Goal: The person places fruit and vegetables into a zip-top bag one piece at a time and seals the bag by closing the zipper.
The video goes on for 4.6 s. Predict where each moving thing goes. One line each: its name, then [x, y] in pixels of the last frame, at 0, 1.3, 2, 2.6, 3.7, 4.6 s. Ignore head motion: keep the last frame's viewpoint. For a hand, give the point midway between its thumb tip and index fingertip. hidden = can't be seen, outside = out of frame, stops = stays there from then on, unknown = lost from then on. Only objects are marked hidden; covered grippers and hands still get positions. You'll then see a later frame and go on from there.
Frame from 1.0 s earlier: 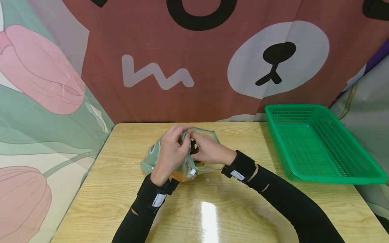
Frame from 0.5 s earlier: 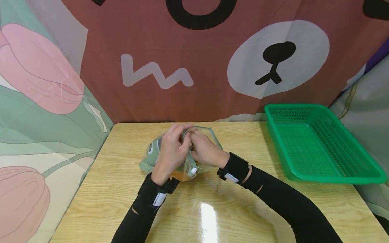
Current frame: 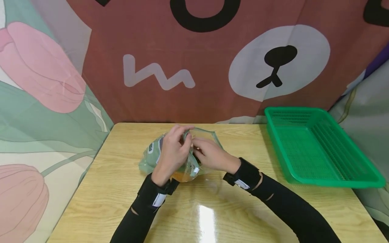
clear and green zip-top bag: [181, 155] [181, 150] [181, 149] [180, 148] [177, 147] [177, 149]
left hand: [194, 131] [186, 157] [189, 168] [188, 167] [188, 174] [189, 175]
right hand: [192, 149] [190, 164] [190, 163] [191, 163] [210, 144] [211, 144]

